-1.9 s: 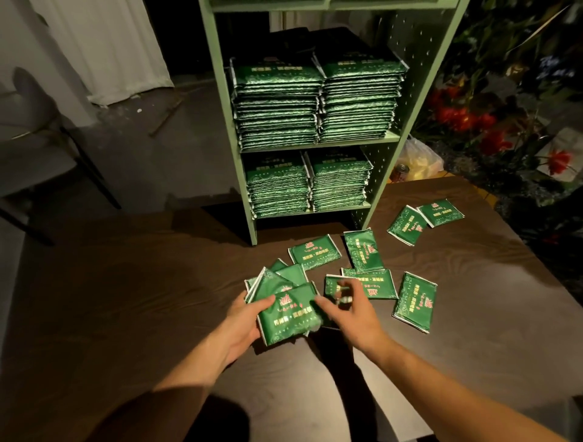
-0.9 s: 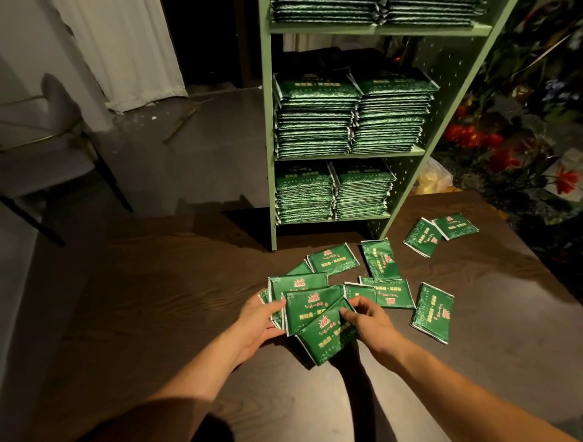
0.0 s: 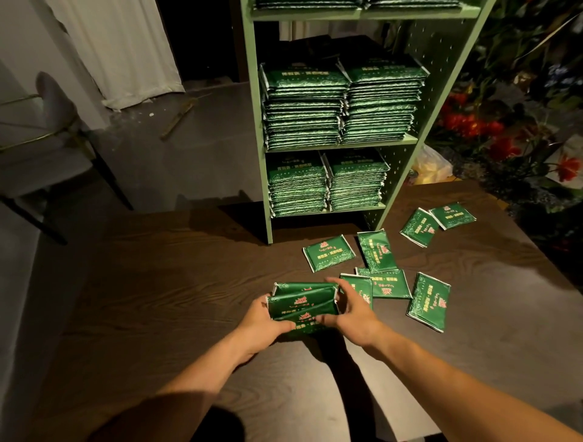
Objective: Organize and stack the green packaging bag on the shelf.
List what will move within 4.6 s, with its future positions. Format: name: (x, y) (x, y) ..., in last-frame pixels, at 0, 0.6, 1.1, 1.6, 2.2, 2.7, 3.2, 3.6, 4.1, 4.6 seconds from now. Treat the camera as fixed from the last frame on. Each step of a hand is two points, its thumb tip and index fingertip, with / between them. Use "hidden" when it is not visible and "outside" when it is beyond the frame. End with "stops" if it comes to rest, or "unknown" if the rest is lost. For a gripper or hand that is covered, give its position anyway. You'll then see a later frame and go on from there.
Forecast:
bunch of green packets: (303, 308) (301, 326) (317, 309) (341, 255) (379, 172) (425, 26) outside outside outside outside
left hand: (291, 329)/(291, 305) (288, 344)/(285, 314) (294, 319)/(296, 307) (315, 272)/(318, 255) (342, 194)/(330, 146) (363, 67)/(354, 52) outside outside outside outside
right hand: (319, 323)/(321, 289) (319, 337)/(322, 316) (338, 324)/(334, 299) (363, 271)/(364, 248) (393, 194)/(395, 166) (435, 77)/(462, 27) (458, 17)/outside outside outside outside

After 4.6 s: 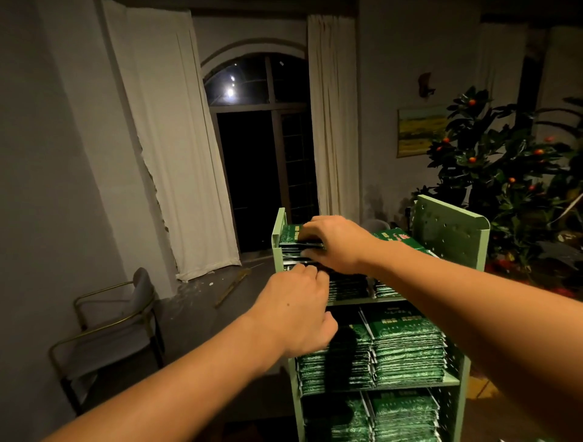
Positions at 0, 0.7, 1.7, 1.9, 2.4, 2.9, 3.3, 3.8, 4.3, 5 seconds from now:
bunch of green packets: (296, 240) (310, 246) hidden hidden hidden hidden hidden hidden hidden hidden
left hand: (334, 305)/(319, 286) (394, 321)/(383, 316) outside outside outside outside outside outside outside outside
right hand: (303, 250)/(297, 237) (413, 309)/(433, 320) outside outside outside outside outside outside outside outside

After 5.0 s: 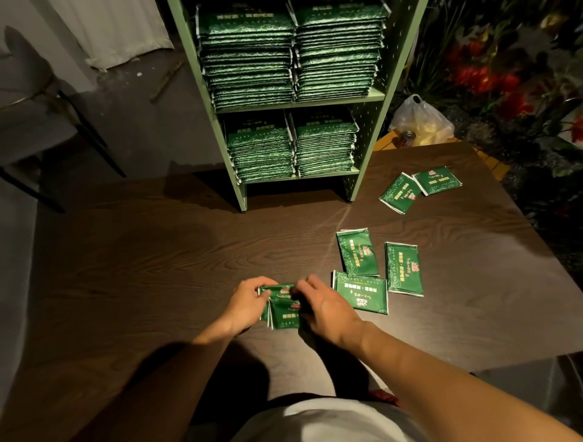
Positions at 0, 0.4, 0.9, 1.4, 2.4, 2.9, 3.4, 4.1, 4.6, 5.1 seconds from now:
stack of green packets: (283, 307) (290, 305) (304, 283) (301, 268) (293, 270) (289, 266) (289, 251) (313, 252) (308, 280) (305, 279)
green packet: (358, 252) (358, 252) (358, 252) (367, 251) (377, 237) (327, 245) (341, 256) hidden hidden hidden
green packet: (361, 293) (361, 293) (351, 290) (350, 295) (352, 264) (326, 249) (310, 257) hidden hidden hidden
left hand: (267, 291)/(277, 287) (287, 314)/(283, 294) (296, 287)/(295, 276) (294, 270)/(293, 265) (285, 273)/(282, 266) (279, 263)/(282, 262) (286, 257)/(286, 250) (314, 265)/(303, 250) (294, 293)/(296, 273) (290, 297)/(290, 279)
right hand: (303, 316)/(295, 294) (303, 309)/(310, 292) (355, 292)/(364, 277) (352, 306)/(366, 275) (365, 267)/(341, 239) (329, 257)/(332, 239) (324, 260)/(321, 265) (312, 258)/(300, 270) (327, 289)/(327, 273) (325, 287)/(323, 272)

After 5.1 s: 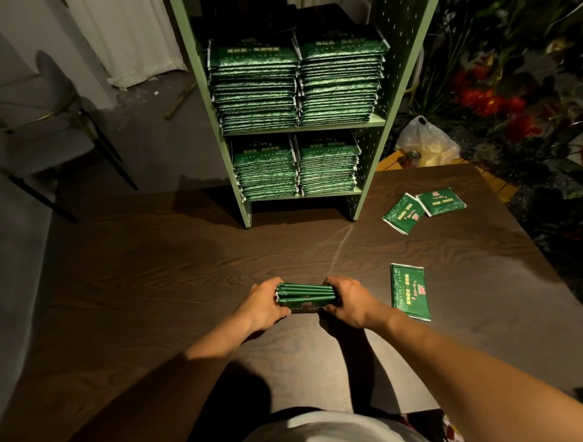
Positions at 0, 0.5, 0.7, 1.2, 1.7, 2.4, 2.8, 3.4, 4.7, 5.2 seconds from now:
stack of green packets: (306, 297) (318, 264) (321, 245) (332, 187) (355, 81) outside outside outside outside outside
left hand: (290, 315)/(291, 297) (299, 275)/(298, 264) (302, 255)/(301, 242) (310, 195)/(299, 170) (328, 75)/(281, 87) outside outside outside (448, 44)/(441, 41) (443, 213)/(447, 188)
right hand: (326, 307)/(324, 291) (344, 274)/(344, 258) (347, 258)/(348, 240) (363, 193)/(361, 157) (400, 79)/(398, 32) outside outside outside (463, 43)/(492, 51) (481, 212)/(480, 209)

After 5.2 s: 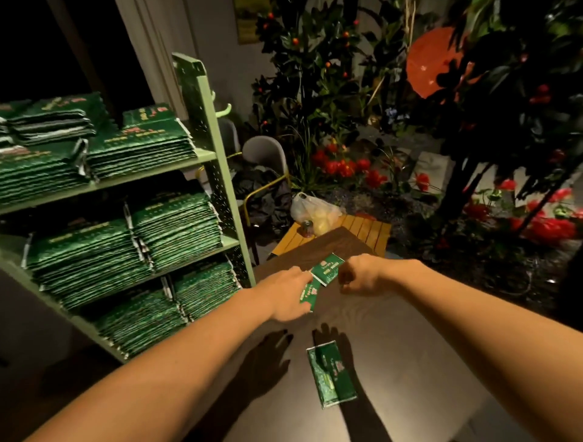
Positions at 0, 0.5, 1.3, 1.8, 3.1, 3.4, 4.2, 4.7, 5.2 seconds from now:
green packet: (331, 374) (331, 374) (331, 374) (331, 374) (331, 374) (331, 374) (333, 379) (291, 409) hidden
green packet: (310, 293) (310, 293) (305, 295) (293, 333) outside outside outside outside (262, 432)
green packet: (328, 269) (328, 269) (328, 265) (313, 307) outside (261, 441) hidden hidden hidden
left hand: (312, 302)/(311, 276) (307, 318)/(308, 298) (303, 318)/(311, 295) (292, 361)/(288, 331) outside/(233, 421) outside/(232, 422) outside/(248, 424) outside/(266, 418) outside/(252, 407)
right hand: (340, 289)/(342, 283) (339, 302)/(333, 288) (325, 301)/(318, 280) (315, 357)/(301, 326) outside/(247, 433) outside/(271, 408) (284, 413)/(283, 400) (301, 410)/(302, 401) (279, 432)/(274, 411)

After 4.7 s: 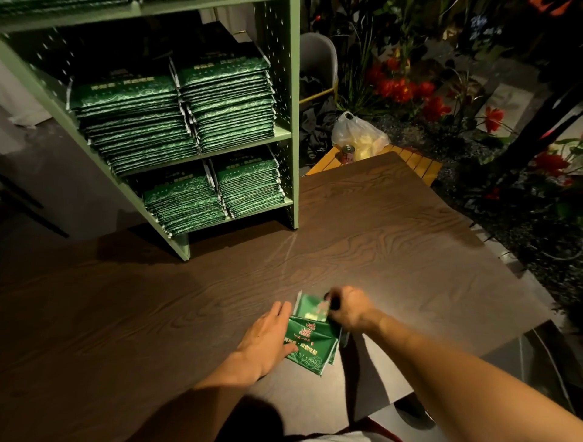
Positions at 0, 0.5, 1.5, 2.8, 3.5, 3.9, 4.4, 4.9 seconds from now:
green packet: (311, 344) (288, 321) (285, 281) (220, 31) outside outside outside outside
left hand: (298, 344)/(294, 311) (288, 330)/(282, 300) (265, 293)/(262, 284) (181, 45)/(180, 23) outside outside outside (180, 9)/outside
right hand: (326, 312)/(328, 305) (306, 324)/(302, 308) (306, 287)/(303, 276) (260, 30)/(242, 8) outside outside outside outside

